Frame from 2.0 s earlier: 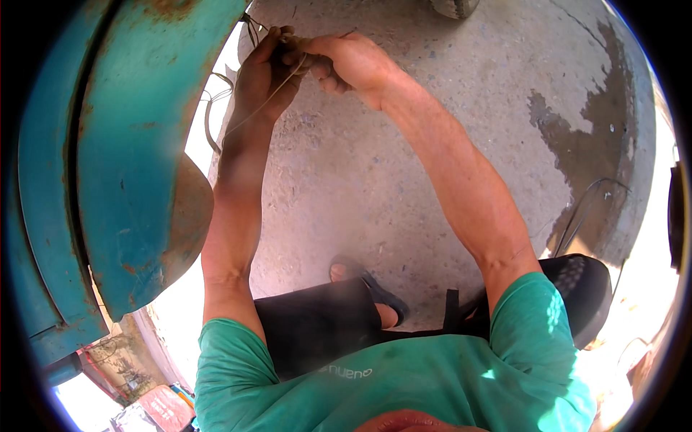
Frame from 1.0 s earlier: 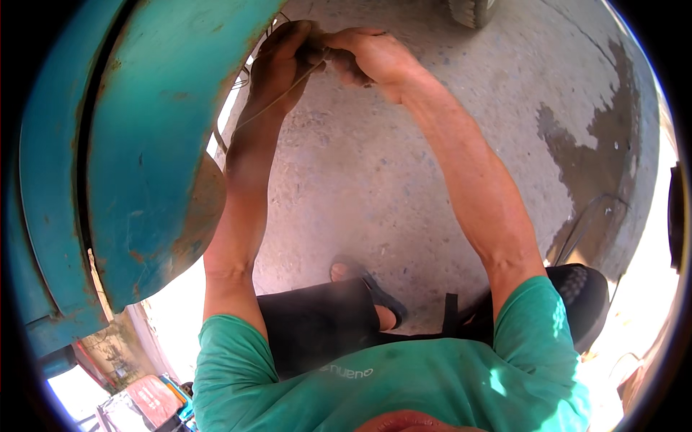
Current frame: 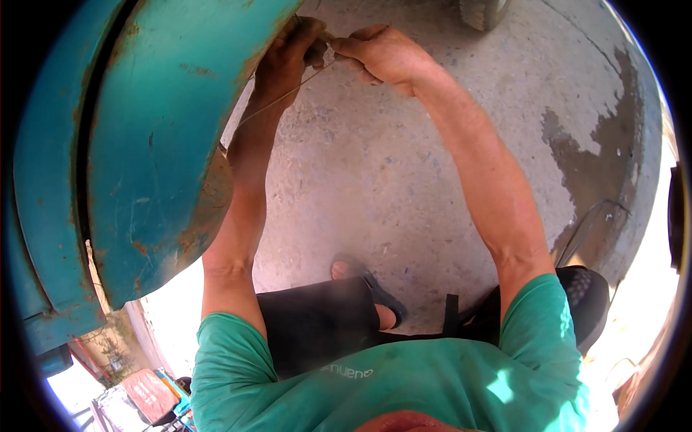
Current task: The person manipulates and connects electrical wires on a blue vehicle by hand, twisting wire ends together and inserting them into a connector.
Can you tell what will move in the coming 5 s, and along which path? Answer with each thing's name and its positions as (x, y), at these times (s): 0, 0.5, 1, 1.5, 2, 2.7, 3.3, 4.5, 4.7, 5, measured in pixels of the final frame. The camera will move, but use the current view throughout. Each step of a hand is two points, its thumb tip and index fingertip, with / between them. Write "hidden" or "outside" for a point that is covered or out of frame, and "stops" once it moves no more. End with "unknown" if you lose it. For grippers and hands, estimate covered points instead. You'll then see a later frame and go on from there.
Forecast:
wiring harness with yellow wire and connector: (265, 107) (267, 108) (272, 105) (267, 109) (265, 118) (275, 120) (279, 121) (279, 126) (284, 122) (274, 117)
left hand: (315, 24)/(324, 27) (314, 28)/(324, 31) (315, 31)/(322, 33) (317, 42)/(330, 46) (315, 45)/(331, 50) (311, 45)/(328, 48) (314, 43)/(331, 43) (312, 46)/(332, 47) (317, 42)/(334, 46) (305, 42)/(322, 49)
right hand: (333, 43)/(345, 60) (333, 46)/(342, 63) (329, 50)/(346, 63) (332, 59)/(347, 65) (332, 62)/(348, 67) (337, 63)/(344, 68) (338, 62)/(350, 67) (339, 66)/(340, 68) (342, 59)/(339, 67) (345, 72)/(339, 79)

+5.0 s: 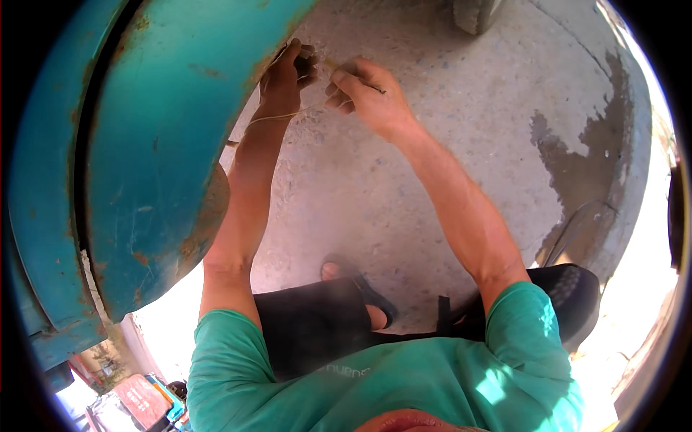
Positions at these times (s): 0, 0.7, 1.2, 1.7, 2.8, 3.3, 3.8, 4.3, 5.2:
wiring harness with yellow wire and connector: (266, 118) (292, 126) (299, 123) (297, 103) (312, 109) (319, 86) (328, 112) (370, 73) (352, 78)
left hand: (299, 42)/(315, 50) (354, 81)/(348, 96) (356, 84)/(361, 90) (354, 100)/(358, 97) (350, 166)/(361, 160) (348, 133)/(354, 134) (355, 155)/(348, 160) (396, 154)/(395, 151) (405, 164)/(410, 157)
right hand: (339, 73)/(332, 80) (353, 97)/(349, 111) (369, 102)/(373, 114) (373, 95)/(369, 89) (359, 138)/(362, 146) (352, 102)/(350, 105) (344, 124)/(349, 126) (399, 100)/(396, 111) (407, 111)/(410, 122)

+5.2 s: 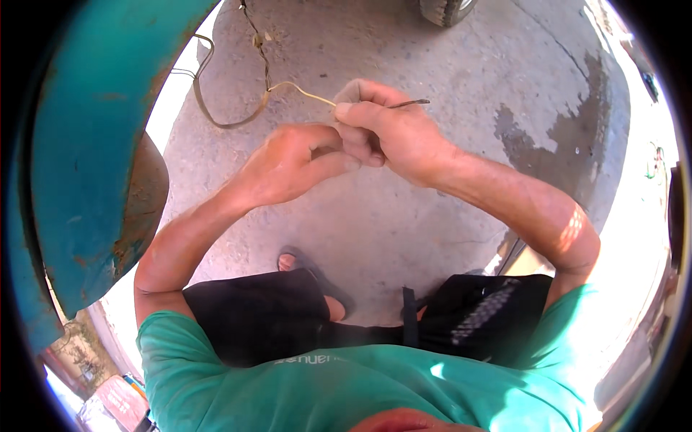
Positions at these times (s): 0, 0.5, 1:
left hand: (344, 167)/(350, 158) (347, 171)/(354, 169) (352, 184)/(360, 190)
right hand: (341, 115)/(344, 127) (352, 110)/(351, 125) (350, 137)/(351, 151)

